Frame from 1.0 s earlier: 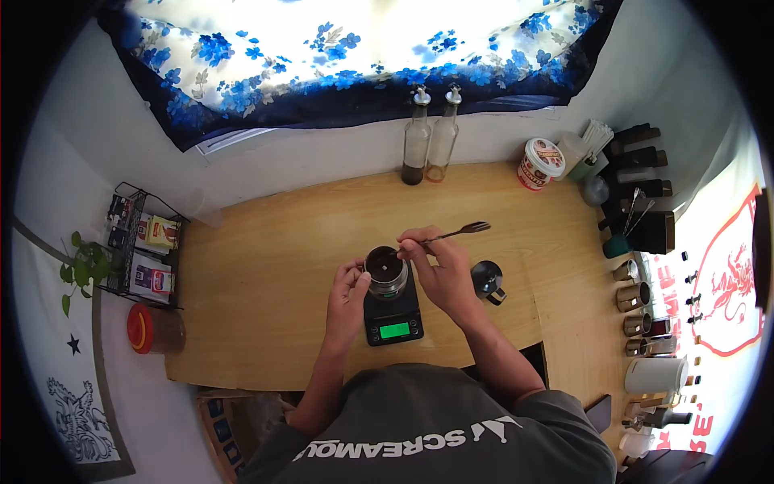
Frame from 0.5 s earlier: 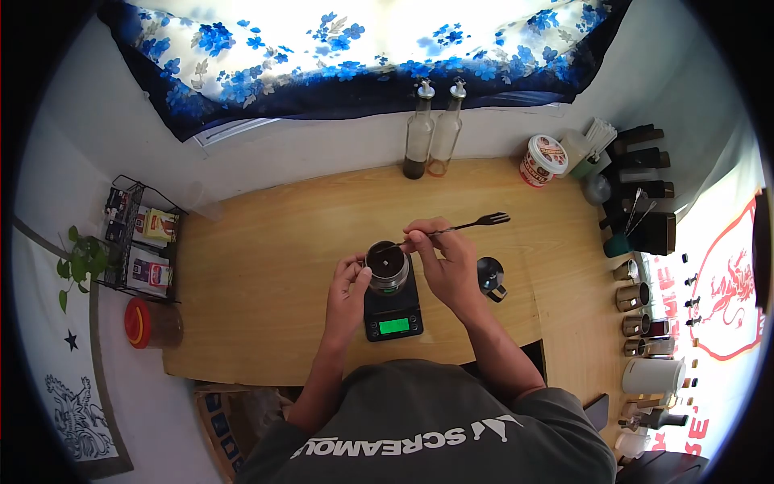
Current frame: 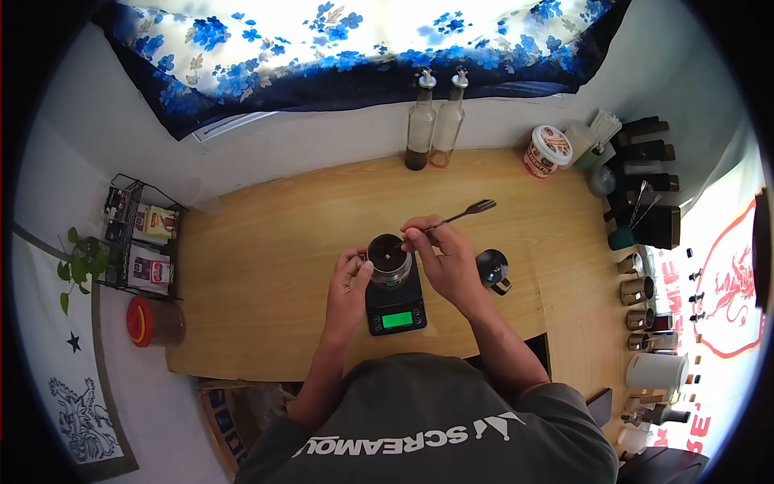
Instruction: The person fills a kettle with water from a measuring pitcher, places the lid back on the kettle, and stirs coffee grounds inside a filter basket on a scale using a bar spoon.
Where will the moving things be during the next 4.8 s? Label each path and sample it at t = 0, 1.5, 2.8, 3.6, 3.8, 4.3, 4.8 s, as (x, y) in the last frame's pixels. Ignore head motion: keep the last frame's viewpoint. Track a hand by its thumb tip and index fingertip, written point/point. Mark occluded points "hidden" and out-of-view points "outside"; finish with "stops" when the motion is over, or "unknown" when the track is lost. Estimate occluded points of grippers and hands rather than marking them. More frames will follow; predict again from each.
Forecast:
long metal bar spoon with fork end: (443, 223) (419, 213) (425, 228) (424, 211) (423, 211) (429, 214) (427, 208)
right hand: (414, 230)/(409, 229) (401, 238)/(413, 234) (409, 236)/(406, 231) (402, 231)/(401, 230) (397, 224)/(391, 226) (395, 227)/(390, 226) (400, 224)/(391, 214)

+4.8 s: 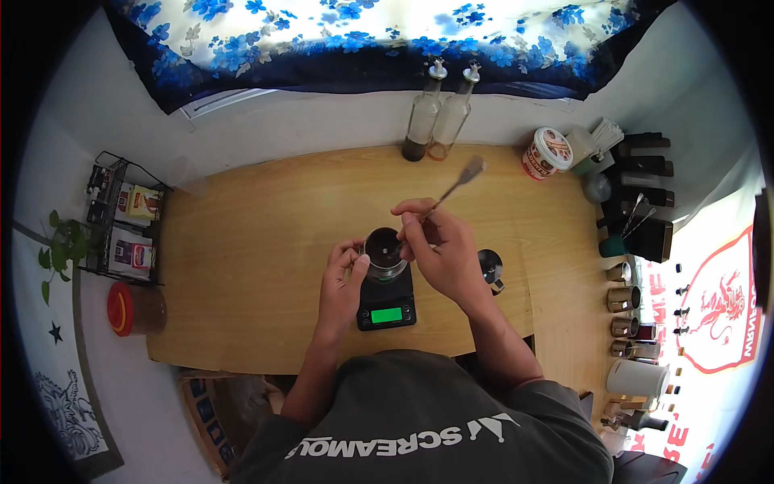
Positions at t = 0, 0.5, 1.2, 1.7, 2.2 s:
long metal bar spoon with fork end: (433, 207) (438, 209) (443, 217) (442, 224) (447, 227)

